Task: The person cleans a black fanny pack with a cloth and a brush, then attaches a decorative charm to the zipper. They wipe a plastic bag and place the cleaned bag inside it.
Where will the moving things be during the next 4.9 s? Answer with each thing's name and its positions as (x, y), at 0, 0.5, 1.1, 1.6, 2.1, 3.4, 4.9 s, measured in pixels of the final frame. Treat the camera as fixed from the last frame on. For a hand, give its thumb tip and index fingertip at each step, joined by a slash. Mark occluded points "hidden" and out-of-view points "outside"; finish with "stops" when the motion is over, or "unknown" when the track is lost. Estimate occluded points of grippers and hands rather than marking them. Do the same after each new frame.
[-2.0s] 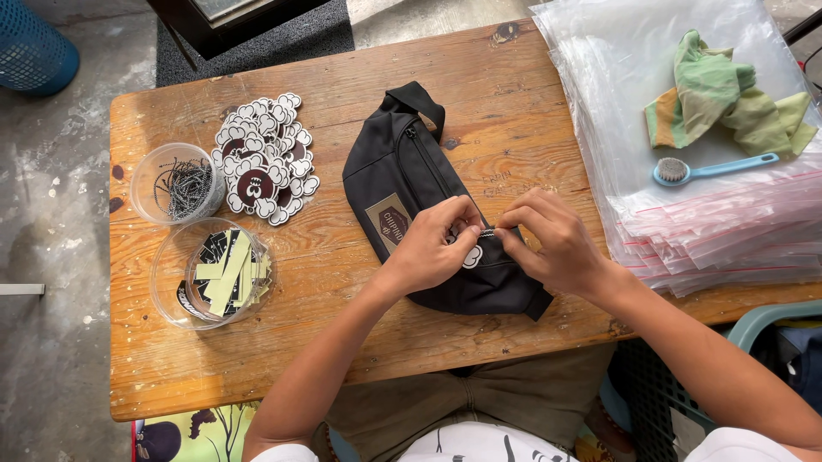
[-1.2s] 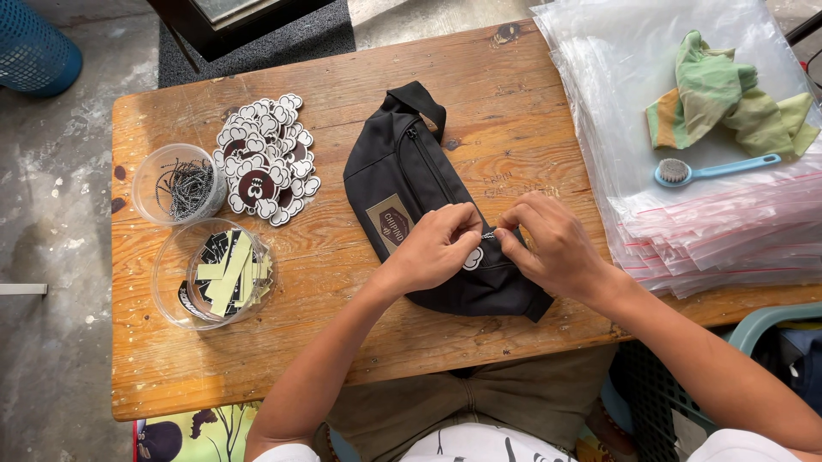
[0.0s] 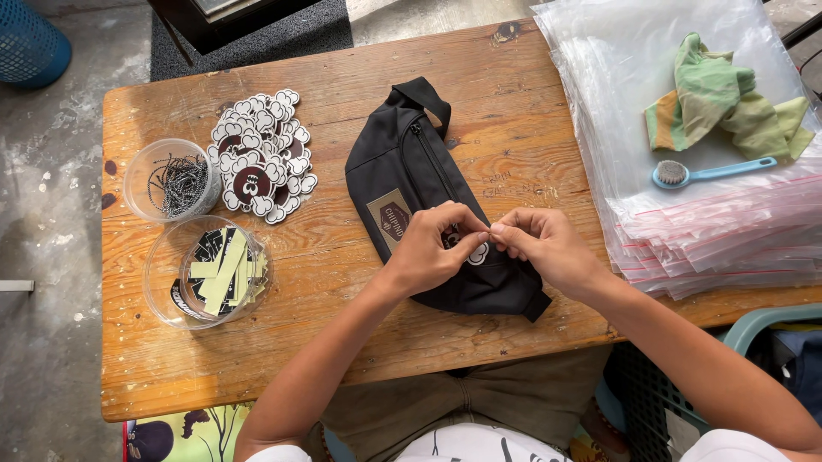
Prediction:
left hand: (484, 236)/(488, 234) (485, 234)/(486, 238) (484, 233)/(482, 239) (483, 233)/(484, 239) (484, 232)/(483, 235) (484, 231)/(481, 240) (467, 260)/(470, 257)
right hand: (496, 228)/(494, 240) (495, 223)/(492, 244) (493, 233)/(495, 235) (494, 232)/(490, 240) (500, 231)/(501, 238) (499, 233)/(496, 238) (503, 192)/(506, 189)

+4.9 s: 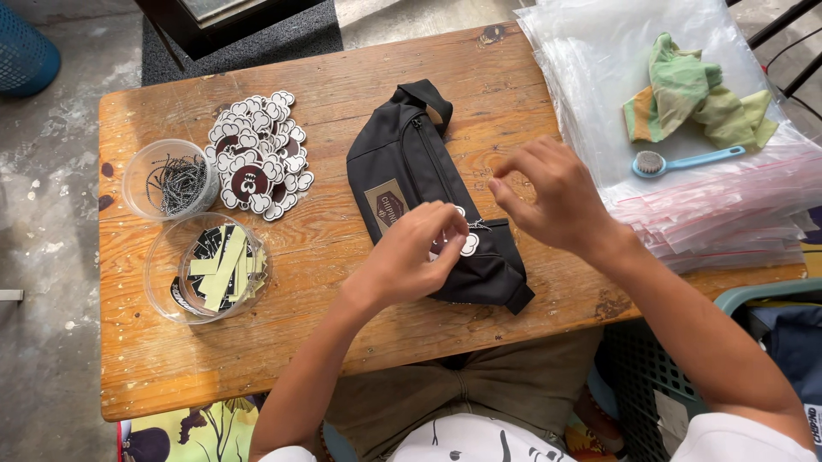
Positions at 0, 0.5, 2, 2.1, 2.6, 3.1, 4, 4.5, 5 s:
black fanny pack: (430, 195) (422, 215) outside outside outside outside outside stops
skull and crossbones charm tag: (451, 234) outside stops
green cloth: (691, 98) (691, 98) (691, 98) (691, 98) (691, 98) (691, 98) (693, 97) (670, 147) (651, 141)
clear zip plastic bag: hidden hidden hidden hidden hidden hidden (648, 98) (665, 91) (681, 98)
blue-handled brush: (686, 162) (686, 162) (686, 162) (686, 162) (686, 162) (686, 162) (686, 162) (691, 143) (696, 123)
left hand: (461, 244)/(463, 241) (483, 339)/(490, 318) (655, 280)/(633, 244) (788, 297)/(751, 259) outside (793, 286)/(797, 271) (628, 187)/(639, 181) (643, 156)/(652, 160) (642, 153)/(659, 155)
right hand: (492, 180)/(495, 177) (390, 137)/(385, 78) outside outside outside outside (718, 94)/(728, 78) (681, 172)/(678, 149) (657, 166)/(657, 131)

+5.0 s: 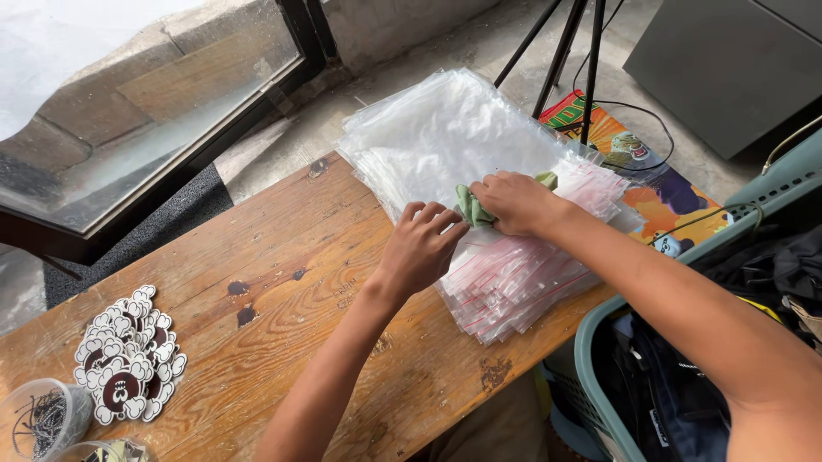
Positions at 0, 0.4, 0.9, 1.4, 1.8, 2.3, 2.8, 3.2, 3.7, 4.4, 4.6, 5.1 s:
green cloth: (485, 203) (497, 170) (508, 181) (333, 244) (265, 341) outside (263, 342) (250, 238) (267, 386) (308, 234) (338, 207) (292, 401)
clear zip plastic bag: (469, 177) (460, 187) (368, 279) (310, 329) (278, 338) stops
blue-handled brush: (504, 186) (497, 173) (520, 193) (425, 235) stops
left hand: (454, 234)/(466, 232) (444, 246)/(457, 241) (311, 374)/(320, 365) (250, 406)/(267, 374) (253, 370)/(245, 333) (259, 375)/(247, 334) (305, 447)/(219, 358) (301, 442)/(245, 353) (303, 446)/(227, 353) (301, 446)/(250, 354) (298, 442)/(247, 353) (294, 454)/(252, 354)
right hand: (498, 222)/(484, 195) (493, 198)/(489, 161) (510, 197)/(522, 176) (351, 261)/(339, 213) (275, 369)/(248, 328) outside (273, 369)/(238, 355) (227, 250)/(240, 240) (272, 411)/(240, 393) (289, 244)/(294, 231) (326, 211)/(321, 195) (295, 423)/(269, 406)

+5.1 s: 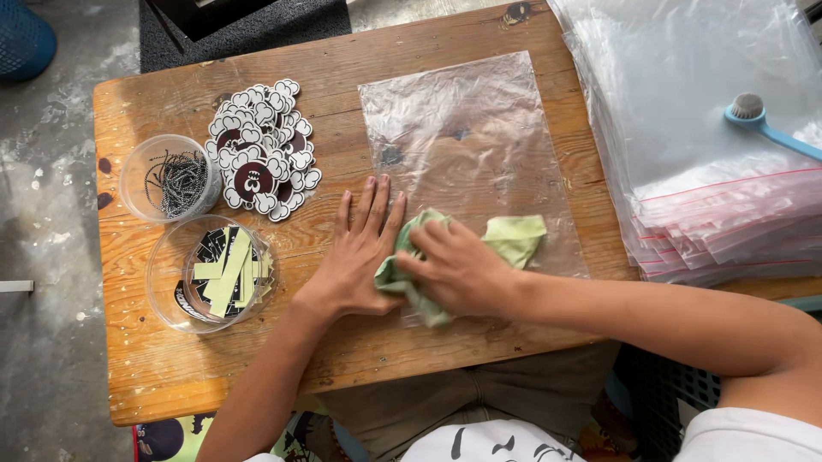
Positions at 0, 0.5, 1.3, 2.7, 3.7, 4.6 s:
green cloth: (443, 259) (560, 190) (573, 260) (401, 163) (452, 161) (565, 164)
clear zip plastic bag: (470, 186) (470, 186) (470, 186) (470, 186) (470, 186) (474, 227)
left hand: (409, 306)/(402, 196) (432, 311)/(404, 196) (430, 306)/(403, 196) (418, 304)/(370, 185) (434, 299)/(399, 193) (414, 237)/(420, 237)
right hand: (422, 280)/(402, 254) (545, 210)/(543, 165) (569, 271)/(556, 243) (371, 169)/(360, 151) (416, 161)/(434, 140) (572, 141)/(567, 131)

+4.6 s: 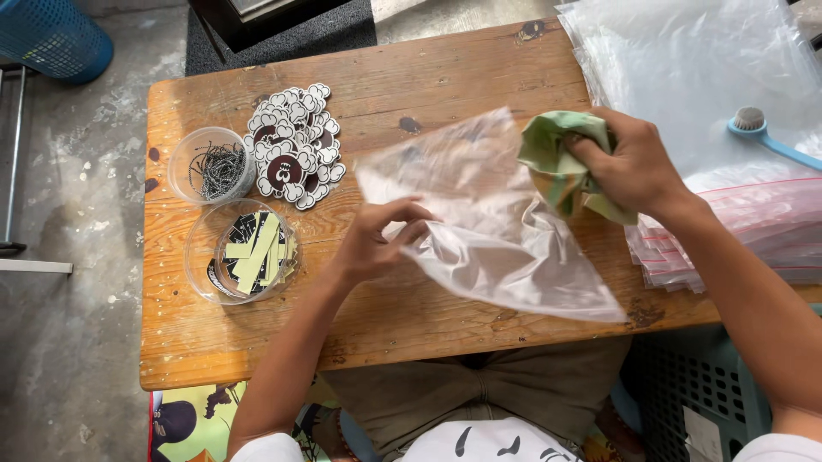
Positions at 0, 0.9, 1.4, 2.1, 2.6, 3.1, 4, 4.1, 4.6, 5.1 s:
green cloth: (569, 163) (590, 176) (420, 230) (453, 326) (428, 206) (414, 119) (471, 127) (494, 105) (454, 196) (515, 159)
clear zip plastic bag: (482, 216) (480, 206) (472, 200) stops
left hand: (426, 223)/(432, 222) (392, 146)/(408, 156) (394, 197)/(403, 176) (387, 216)/(410, 176) (425, 300)/(383, 182) (423, 293)/(402, 191) (429, 301)/(409, 195) (430, 300)/(410, 197) (432, 300)/(414, 202) (430, 310)/(415, 198)
right hand: (575, 141)/(571, 133) (589, 152)/(590, 149) (429, 226)/(416, 197) (440, 325)/(430, 303) (387, 216)/(396, 194) (389, 100)/(402, 94) (438, 131)/(444, 107) (468, 102)/(474, 80) (458, 200)/(457, 161) (506, 171)/(511, 143)

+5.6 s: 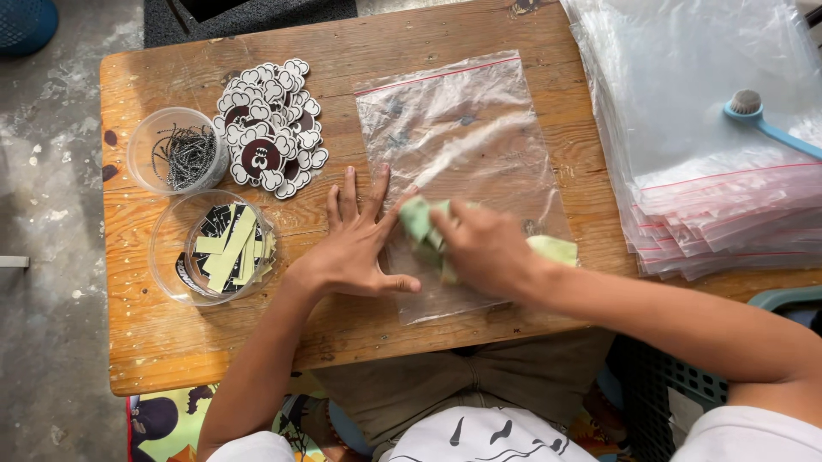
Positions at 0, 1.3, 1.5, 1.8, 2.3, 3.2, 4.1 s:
green cloth: (452, 237) (477, 191) (453, 205) (472, 291) (423, 192) (403, 163) (442, 131)
left hand: (425, 302)/(413, 195) (389, 212)/(399, 171) (373, 198)/(391, 161) (367, 192)/(387, 157) (348, 181)/(371, 150) (399, 269)/(346, 156) (402, 263)/(384, 176)
right hand: (446, 241)/(435, 210) (487, 204)/(487, 171) (436, 214)/(426, 192) (471, 312)/(432, 304) (384, 225)/(362, 201) (356, 167)/(364, 142) (402, 138)/(410, 123)

